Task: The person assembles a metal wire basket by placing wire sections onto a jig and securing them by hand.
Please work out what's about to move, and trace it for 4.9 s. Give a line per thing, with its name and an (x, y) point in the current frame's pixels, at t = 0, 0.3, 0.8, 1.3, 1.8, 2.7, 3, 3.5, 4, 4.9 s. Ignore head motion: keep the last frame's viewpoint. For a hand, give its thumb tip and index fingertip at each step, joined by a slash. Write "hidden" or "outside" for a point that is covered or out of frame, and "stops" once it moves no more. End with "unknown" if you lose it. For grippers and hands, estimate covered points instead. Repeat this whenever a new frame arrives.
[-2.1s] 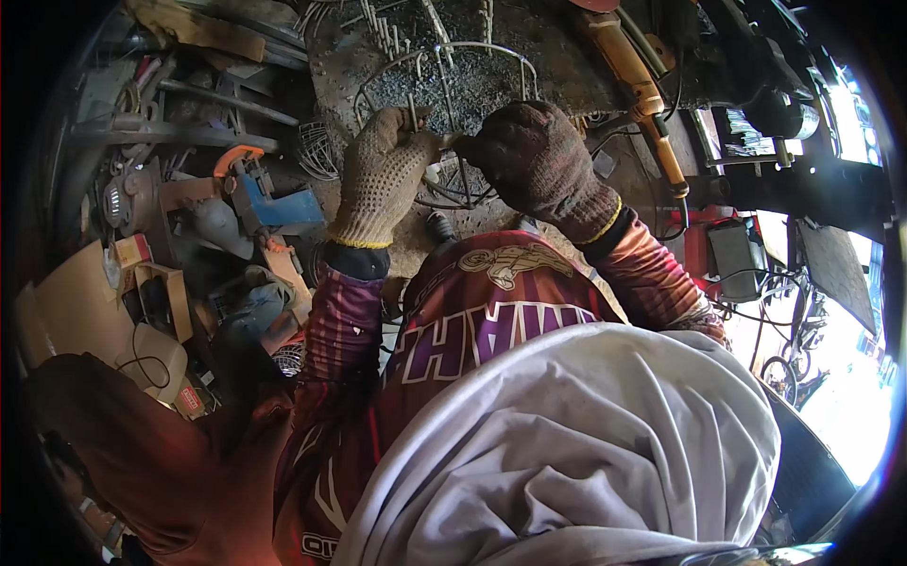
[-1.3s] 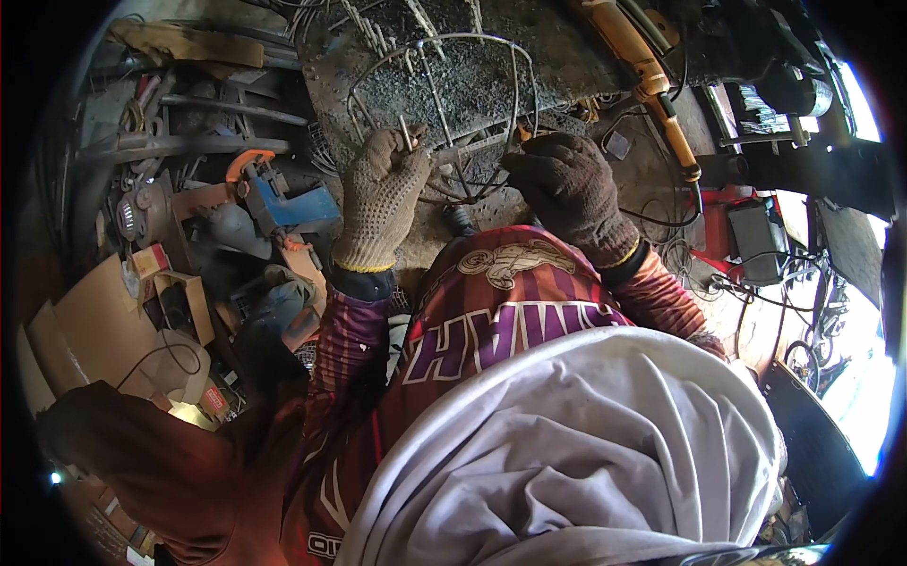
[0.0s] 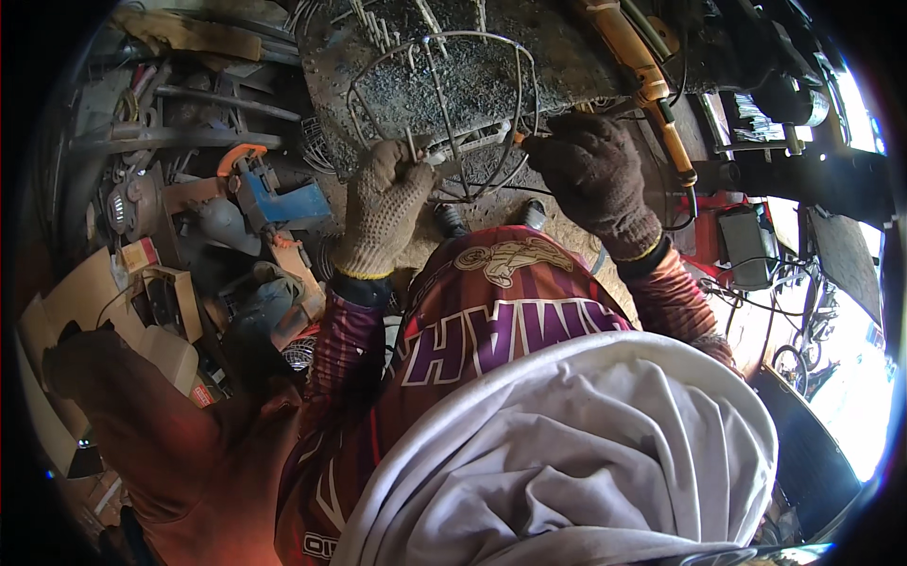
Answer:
small metal measuring gauge: (425, 160) (435, 166) (434, 167) (433, 168) (439, 179) (436, 181) (438, 181) (385, 181) (504, 198) (380, 147)
small white chalk piece: hidden hidden hidden hidden hidden hidden hidden hidden (522, 189) (496, 67)
left hand: (421, 163)/(422, 150) (431, 166)/(429, 148) (424, 165)/(423, 146) (425, 166)/(425, 145) (428, 185)/(426, 174) (428, 174)/(423, 161) (423, 179)/(425, 162) (374, 180)/(370, 165) (499, 215)/(495, 206) (360, 145)/(366, 135)
right hand: (543, 163)/(529, 148) (528, 191)/(515, 174) (500, 192)/(475, 176) (488, 191)/(466, 175) (541, 202)/(528, 187) (493, 204)/(471, 191) (495, 203)/(472, 187) (571, 193)/(569, 172) (534, 189)/(530, 178) (510, 75)/(498, 59)

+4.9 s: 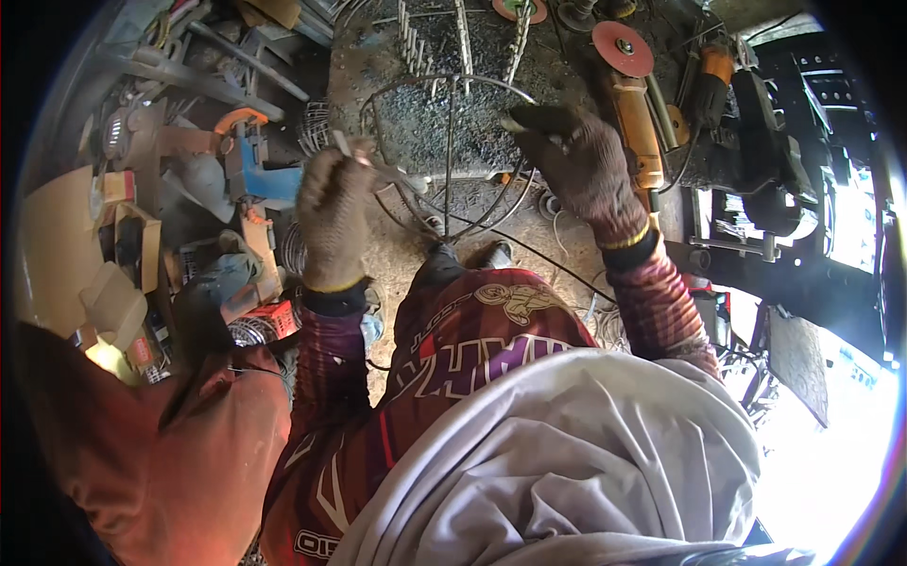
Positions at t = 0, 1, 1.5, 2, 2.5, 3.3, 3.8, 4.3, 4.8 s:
small metal measuring gauge: (377, 167) (361, 151) stops
small white chalk piece: (509, 123) (512, 92) (513, 92) (516, 81) (503, 106) (518, 100) hidden hidden hidden
left hand: (360, 160)/(367, 151) (348, 146)/(347, 132) (342, 147)/(344, 133) (342, 145)/(345, 131) (344, 145)/(347, 128) stops
right hand: (519, 135)/(513, 115) (482, 95)/(466, 85) (483, 98)/(466, 88) (488, 93)/(471, 83) (475, 116)/(458, 102) (490, 116)/(474, 104) (483, 127)/(471, 116) (491, 137)/(471, 123) (476, 134)/(459, 121)

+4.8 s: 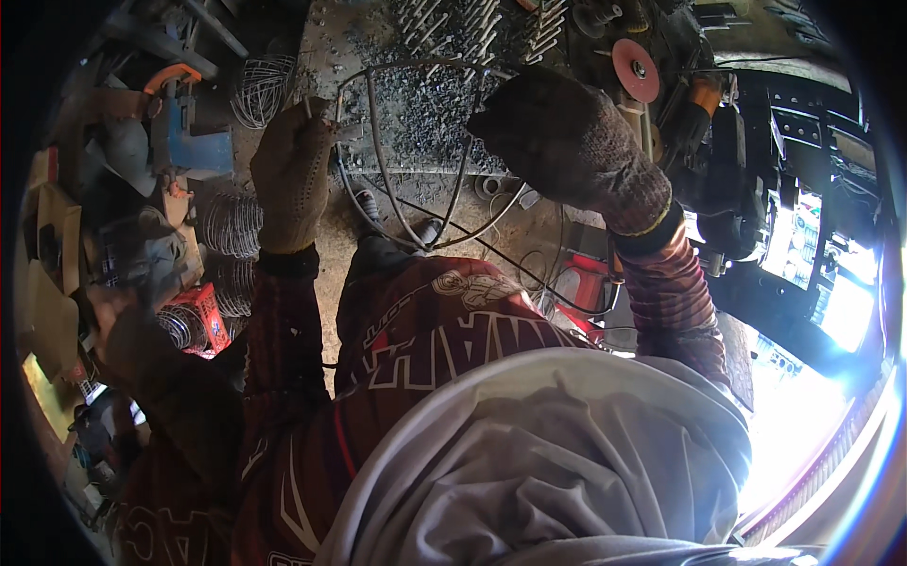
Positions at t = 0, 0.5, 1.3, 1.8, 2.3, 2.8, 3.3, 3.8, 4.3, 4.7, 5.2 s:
right hand: (495, 140)/(480, 122) (504, 138)/(492, 123) (496, 165)/(471, 149) (501, 156)/(479, 139) (494, 157)/(470, 146) (498, 159)/(488, 150) (502, 170)/(496, 162) (485, 181)/(477, 171) (500, 181)/(489, 172) (494, 185)/(487, 173) (514, 185)/(504, 171)

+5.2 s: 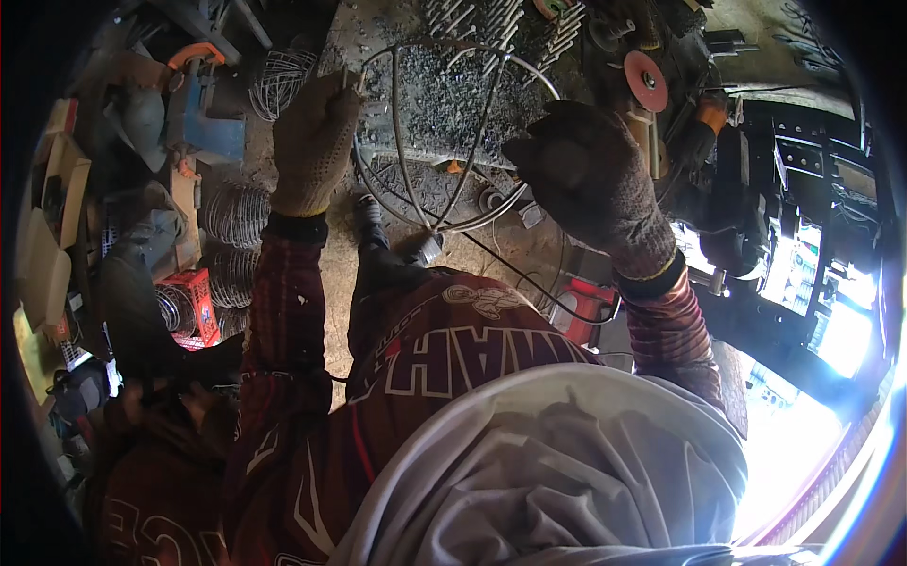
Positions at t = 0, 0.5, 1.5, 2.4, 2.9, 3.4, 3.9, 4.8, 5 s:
right hand: (525, 168)/(517, 151) (494, 187)/(484, 172) (498, 184)/(489, 175) (489, 201)/(478, 191) (488, 204)/(481, 192) (492, 201)/(485, 189) (497, 205)/(487, 192) (496, 202)/(456, 183) (506, 207)/(459, 179)

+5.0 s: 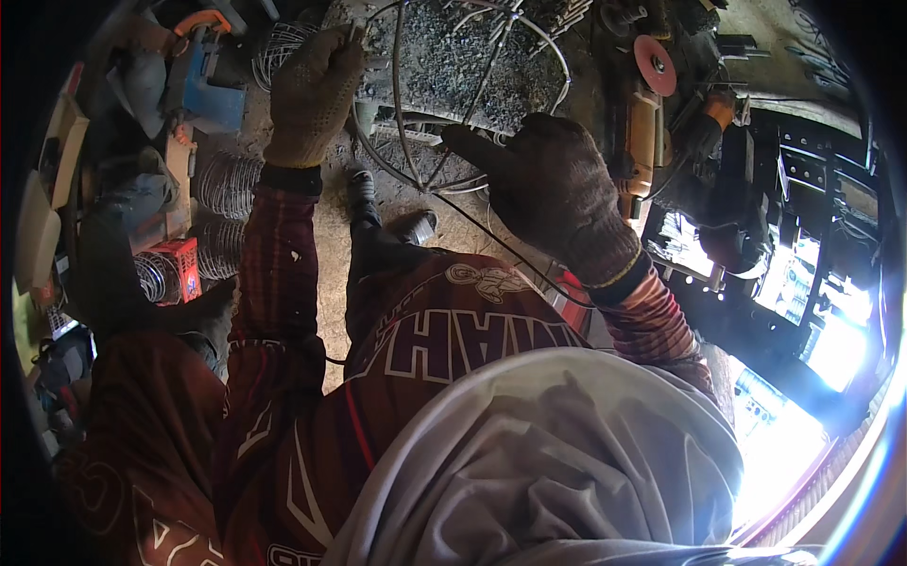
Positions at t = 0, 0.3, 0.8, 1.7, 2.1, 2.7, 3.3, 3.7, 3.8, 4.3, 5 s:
small metal measuring gauge: (368, 58) (363, 57) (369, 57) (366, 57) (367, 56) (369, 121) (490, 225) (506, 220) (513, 215) (544, 68) (513, 55)
small white chalk piece: hidden hidden hidden hidden hidden hidden (547, 269) (550, 257) (548, 253) (564, 178) (574, 136)
left hand: (359, 49)/(360, 35) (361, 47)/(357, 36) (358, 49)/(356, 40) (355, 51)/(353, 36) (354, 51)/(351, 45) (366, 116)/(372, 103) (482, 248)/(495, 241) (493, 242)/(493, 236) (506, 236)/(498, 229) (555, 68)/(538, 55) (527, 44)/(525, 6)
right hand: (503, 170)/(456, 136) (518, 198)/(492, 170) (485, 189)/(470, 166) (478, 183)/(468, 172) (461, 207)/(445, 184) (535, 221)/(532, 204) (515, 273)/(528, 259) (523, 258)/(528, 217) (527, 257)/(527, 218) (563, 194)/(564, 167) (574, 148)/(580, 130)

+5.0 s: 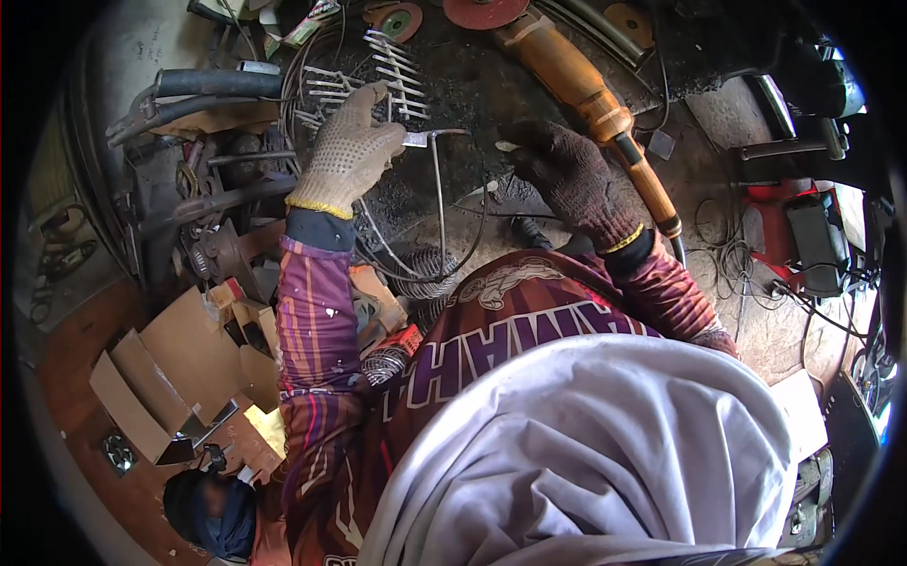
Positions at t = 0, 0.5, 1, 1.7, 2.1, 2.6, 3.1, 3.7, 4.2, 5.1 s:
small metal measuring gauge: (411, 139) (415, 141) (424, 136) (426, 137) (416, 139) (422, 135) (421, 137) (419, 133) (425, 135) (423, 155)
small white chalk piece: (506, 146) (491, 141) (488, 146) (447, 146) (466, 140) (463, 147) (465, 146) hidden hidden (484, 141)
right hand: (514, 157)/(509, 132) (503, 152)/(496, 131) (498, 160)/(489, 137) (467, 157)/(449, 134) (477, 148)/(465, 131) (473, 152)/(463, 137) (475, 154)/(464, 137) (457, 147)/(439, 138) (486, 143)/(465, 131) (495, 144)/(484, 129)

